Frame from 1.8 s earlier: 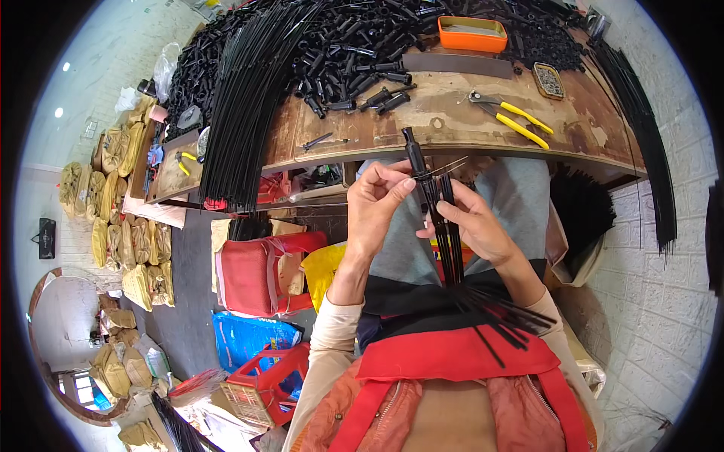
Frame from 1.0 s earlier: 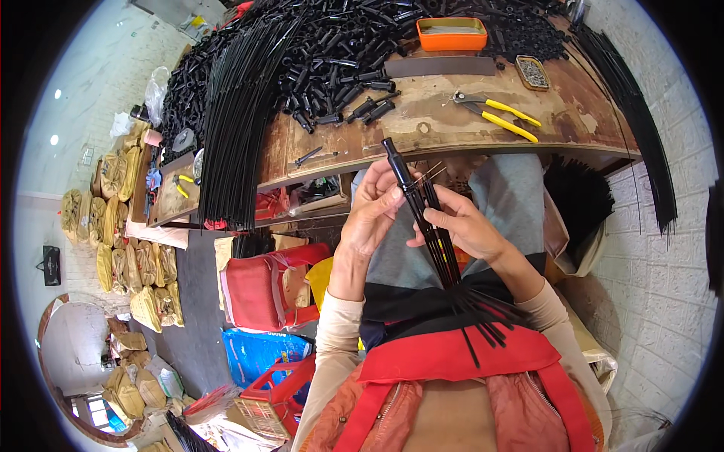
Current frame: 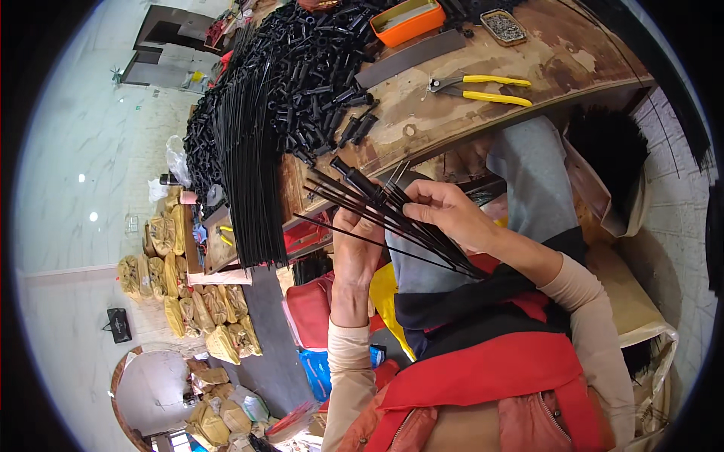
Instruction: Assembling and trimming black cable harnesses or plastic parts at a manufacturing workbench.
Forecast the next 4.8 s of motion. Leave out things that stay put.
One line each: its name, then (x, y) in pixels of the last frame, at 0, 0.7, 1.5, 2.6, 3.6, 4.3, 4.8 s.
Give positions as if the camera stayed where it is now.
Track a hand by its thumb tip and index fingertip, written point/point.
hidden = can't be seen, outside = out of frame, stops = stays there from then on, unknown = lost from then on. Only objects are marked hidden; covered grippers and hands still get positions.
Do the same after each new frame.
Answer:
black rib bundle with plastic runner: (402, 220) (391, 214) (388, 198) (391, 194) (388, 195) (392, 200) (386, 203)
left hand: (375, 211)/(374, 183) (369, 205)/(370, 178) (394, 180)/(382, 169) (401, 175)/(390, 166) (399, 176)/(395, 174) (409, 180)/(402, 174) (397, 189)/(402, 182)
right hand: (405, 211)/(399, 212) (400, 207)/(392, 210) (403, 196)/(399, 190) (411, 187)/(407, 181) (408, 190)/(410, 184) (418, 186)/(414, 180) (411, 200)/(411, 196)

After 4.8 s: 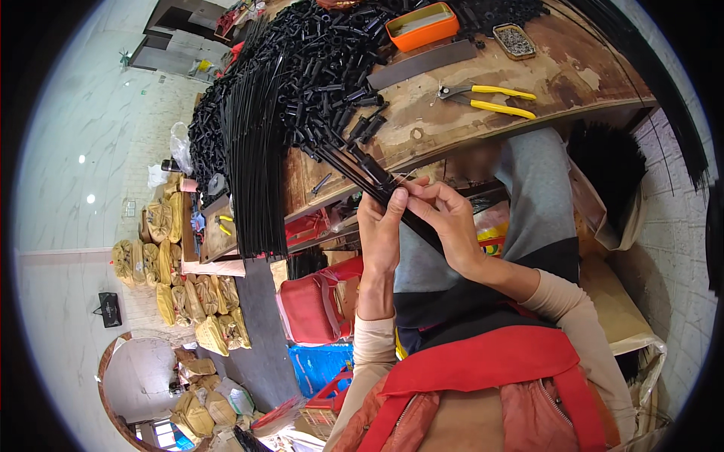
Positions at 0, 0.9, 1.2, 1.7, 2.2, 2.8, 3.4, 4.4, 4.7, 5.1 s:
black rib bundle with plastic runner: (391, 201) (392, 206) (391, 206) (395, 209) (404, 205) (410, 207) (415, 205) (436, 206) (434, 207) (426, 204)
yellow-handled end-cutting pliers: (484, 98) (484, 98) (484, 98) (484, 98) (484, 98) (494, 186) (488, 205) (495, 194) (500, 221) (486, 207)
left hand: (403, 188)/(408, 183) (404, 197)/(410, 190) (404, 195)/(414, 193) (406, 193)/(418, 186) (415, 190)/(428, 202) (434, 199)/(437, 188) (444, 200)/(449, 178) (460, 211)/(470, 177) (448, 214)/(469, 183) (440, 203)/(458, 173)
right hand: (415, 200)/(415, 197) (415, 209)/(410, 205) (412, 207)/(414, 206) (409, 205)/(402, 193) (488, 145)/(487, 122) (503, 199)/(484, 184) (510, 204)/(479, 174) (522, 210)/(512, 178) (515, 234)/(515, 204) (515, 226)/(507, 196)

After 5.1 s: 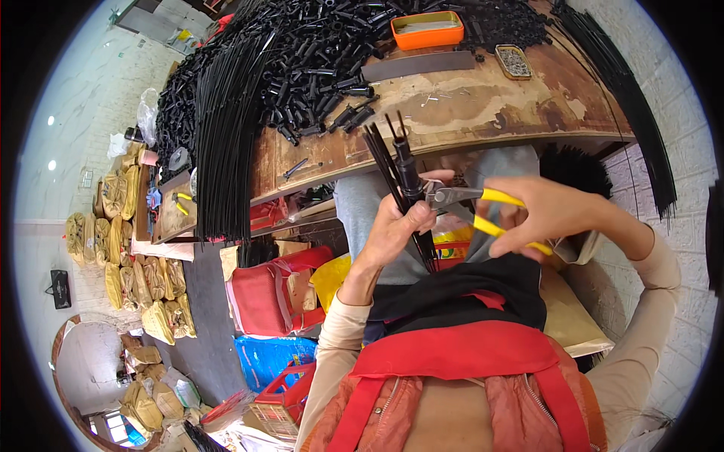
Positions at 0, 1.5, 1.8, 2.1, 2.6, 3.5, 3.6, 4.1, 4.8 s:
black rib bundle with plastic runner: (412, 201) (402, 207) (407, 207) (416, 202) (393, 200) (407, 202) (410, 203) (410, 192) (406, 198)
yellow-handled end-cutting pliers: (483, 210) (467, 212) (474, 228) (488, 201) (476, 207) (482, 183) (482, 195) (474, 181) (472, 215)
left hand: (429, 201)/(445, 174) (406, 207)/(431, 198) (410, 210)/(425, 217) (423, 203)/(430, 214) (412, 194)/(412, 193) (427, 199)/(422, 200) (428, 205)/(424, 203) (431, 190)/(428, 177) (384, 174)/(434, 168)
right hand: (498, 231)/(492, 203) (474, 225)/(483, 211) (470, 231)/(486, 243) (487, 219)/(516, 222) (485, 211)/(456, 178) (500, 184)/(461, 154) (501, 204)/(463, 166) (492, 194)/(478, 148) (485, 239)/(474, 201)

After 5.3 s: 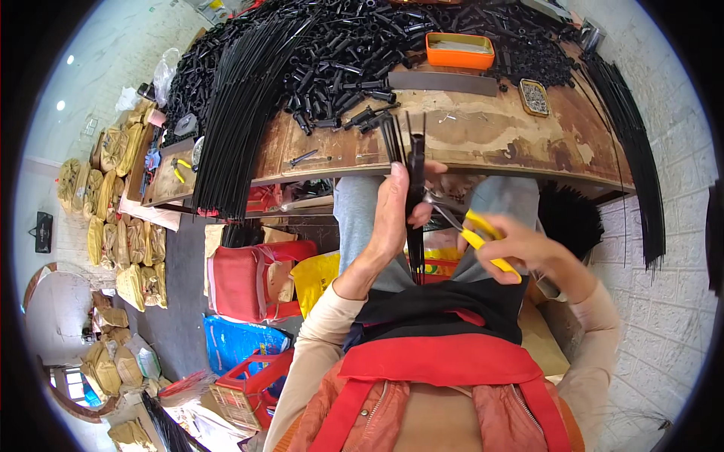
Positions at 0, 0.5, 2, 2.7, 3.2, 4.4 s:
black rib bundle with plastic runner: (414, 199) (413, 201) (422, 202) (430, 178) (425, 194) (429, 206)
yellow-handled end-cutting pliers: (472, 227) (466, 215) (478, 225) (528, 110) (551, 80) (499, 187)
left hand: (390, 164)/(437, 172) (393, 170)/(433, 178) (403, 176)/(435, 195) (421, 154)/(449, 171) (416, 162)/(446, 178) (422, 184)/(458, 177)
right hand: (475, 250)/(467, 235) (469, 230)/(475, 200) (467, 245)/(479, 254) (544, 114)/(542, 110) (532, 87)/(531, 87) (458, 198)/(459, 189)

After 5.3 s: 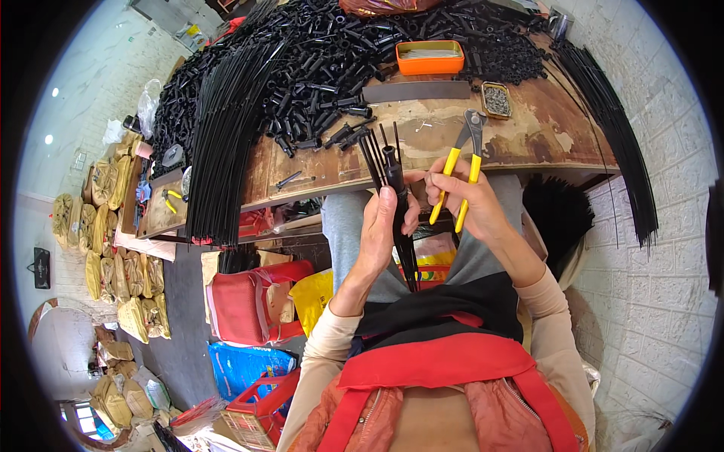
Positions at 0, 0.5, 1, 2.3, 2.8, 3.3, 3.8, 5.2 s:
black rib bundle with plastic runner: (399, 209) (403, 209) (403, 213) (396, 209) (408, 216) (393, 216) (389, 209) (429, 225)
yellow-handled end-cutting pliers: (464, 165) (453, 181) (451, 186) (474, 229) (460, 238) (450, 241) (444, 206) (473, 138)
left hand: (383, 184)/(420, 176) (385, 186)/(421, 174) (390, 193)/(423, 176) (382, 184)/(426, 181) (393, 196)/(431, 207) (375, 196)/(417, 203) (373, 185)/(410, 185) (407, 199)/(427, 186)
right hand: (439, 180)/(433, 173) (426, 195)/(422, 193) (425, 198)/(420, 197) (469, 233)/(476, 233) (464, 240)/(454, 234) (449, 248)/(450, 266) (444, 218)/(447, 199) (427, 219)/(431, 203)

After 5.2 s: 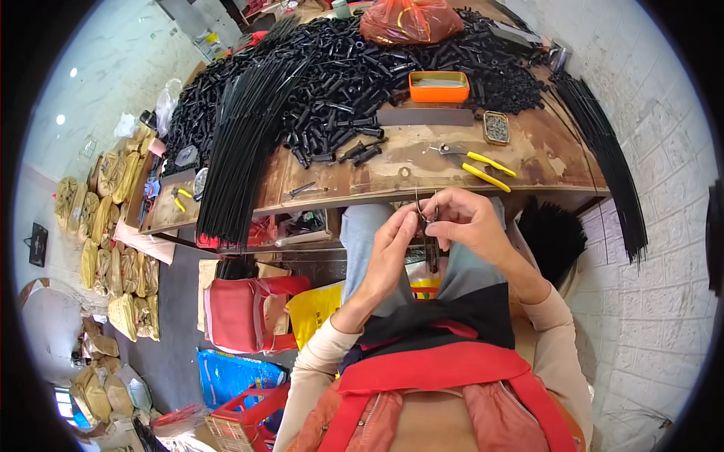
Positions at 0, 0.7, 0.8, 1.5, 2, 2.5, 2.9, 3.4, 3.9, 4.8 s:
black rib bundle with plastic runner: (430, 240) (419, 251) (418, 251) (430, 248) (441, 234) (439, 247) (430, 245) (436, 243) (433, 246) (449, 251)
small black plastic notched cap: hidden hidden hidden hidden hidden hidden hidden (460, 192) (457, 202) (470, 213)
left hand: (411, 216)/(429, 206) (422, 239)/(408, 230) (421, 240)/(408, 231) (430, 228)/(434, 221) (444, 223)/(445, 217) (447, 235)/(439, 231) (445, 226)/(438, 223) (453, 227)/(462, 203) (448, 223)/(456, 207) (452, 221)/(462, 216)
right hand: (429, 233)/(432, 219) (428, 239)/(438, 225) (428, 238)/(439, 225) (448, 224)/(448, 212) (515, 119)/(523, 108) (511, 118)/(514, 108) (488, 144)/(485, 137) (470, 192)/(464, 187) (467, 199)/(463, 195) (477, 226)/(477, 207)

